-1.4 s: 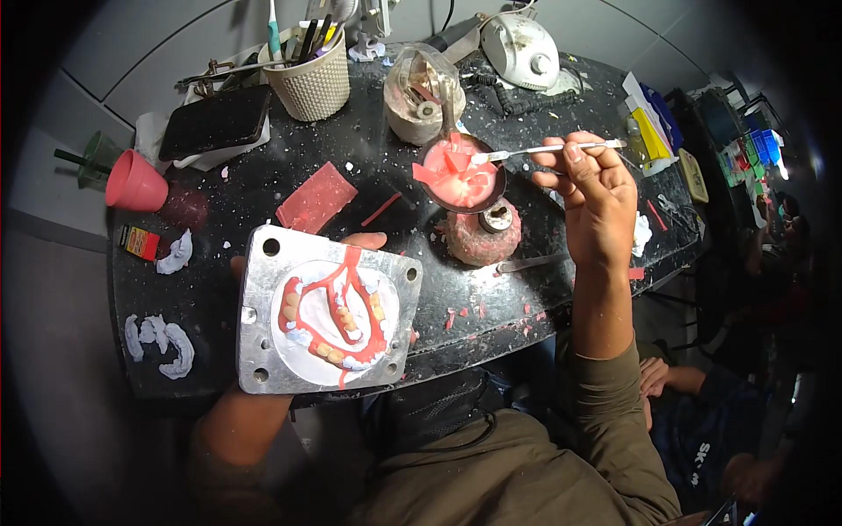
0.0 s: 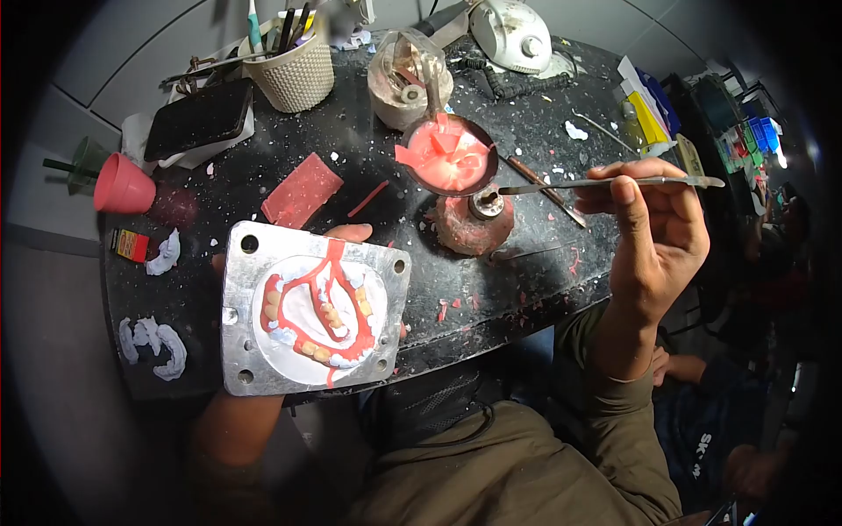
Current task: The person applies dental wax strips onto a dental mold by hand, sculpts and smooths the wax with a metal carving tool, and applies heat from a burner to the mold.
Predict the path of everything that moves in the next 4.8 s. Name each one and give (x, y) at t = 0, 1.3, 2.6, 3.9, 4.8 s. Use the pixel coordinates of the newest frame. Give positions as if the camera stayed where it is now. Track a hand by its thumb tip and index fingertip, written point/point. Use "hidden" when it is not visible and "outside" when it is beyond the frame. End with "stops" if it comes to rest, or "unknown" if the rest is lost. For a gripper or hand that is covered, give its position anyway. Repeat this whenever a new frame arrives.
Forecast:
metal wax carving tool: (608, 184) (540, 128) (468, 310) (461, 320) (453, 317)
left hand: (263, 235)/(354, 224) (214, 252)/(364, 241) (337, 248)/(388, 267) (216, 246)/(381, 256) (229, 246)/(366, 245)
right hand: (623, 179)/(623, 173) (566, 123)/(556, 115) (442, 308)/(478, 308) (427, 320)/(448, 309) (425, 309)/(450, 298)

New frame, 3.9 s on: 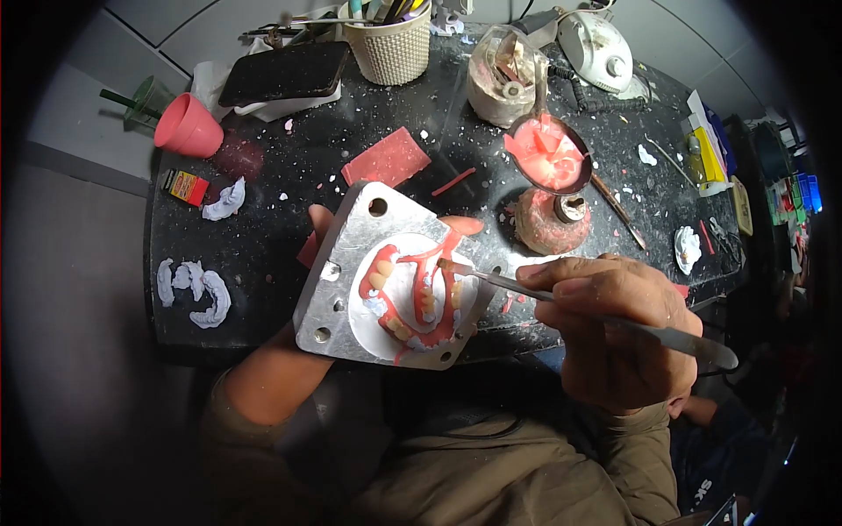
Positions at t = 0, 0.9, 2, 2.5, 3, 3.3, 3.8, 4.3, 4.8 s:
metal dental flask with wax denture mold: (397, 281) (400, 280) (394, 272) (383, 268) (394, 271) (390, 272) (402, 284) (404, 291) (385, 260)
metal wax carving tool: (568, 304) (565, 298) (656, 249) (654, 199) (643, 200) (641, 202) (640, 212) (621, 247) (622, 229)
left hand: (298, 197)/(462, 239) (312, 199)/(449, 225) (352, 203)/(459, 222) (403, 220)/(465, 213) (418, 292)/(478, 224) (424, 254)/(476, 232) (304, 208)/(480, 244) (364, 201)/(479, 250) (370, 198)/(448, 199)
right hand: (533, 300)/(562, 291) (533, 290)/(577, 278) (678, 252)/(694, 230) (679, 202)/(674, 192) (668, 198)/(665, 190) (666, 206)/(664, 194) (662, 214)/(658, 198) (662, 242)/(660, 222) (644, 210)/(646, 205)

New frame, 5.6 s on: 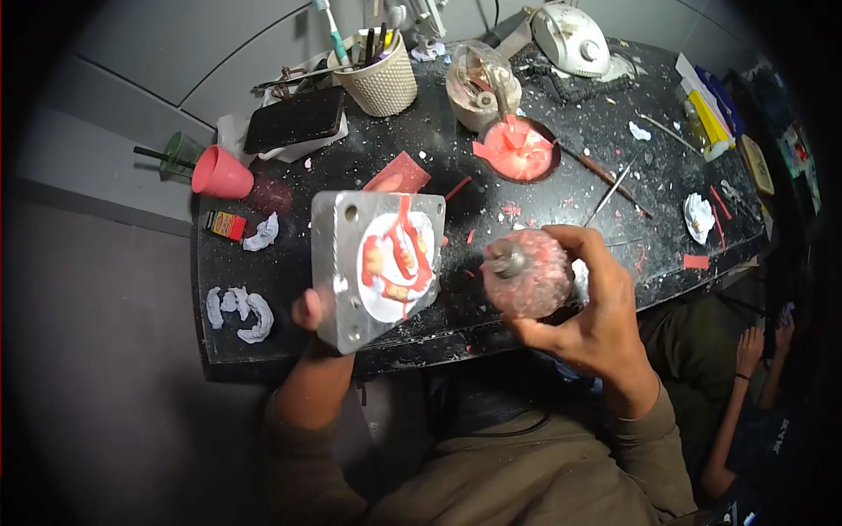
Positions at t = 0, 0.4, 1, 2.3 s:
metal dental flask with wax denture mold: (380, 267) (395, 283) stops
wax-covered glass alcohol burner: (526, 272) (492, 281) (489, 285) (493, 278)
left hand: (294, 293)/(385, 190) (325, 338)/(405, 198) (318, 337)/(398, 199) (320, 328)/(392, 200)
right hand: (521, 311)/(549, 235) (491, 326)/(518, 244) (490, 327)/(514, 249) (494, 323)/(518, 240)

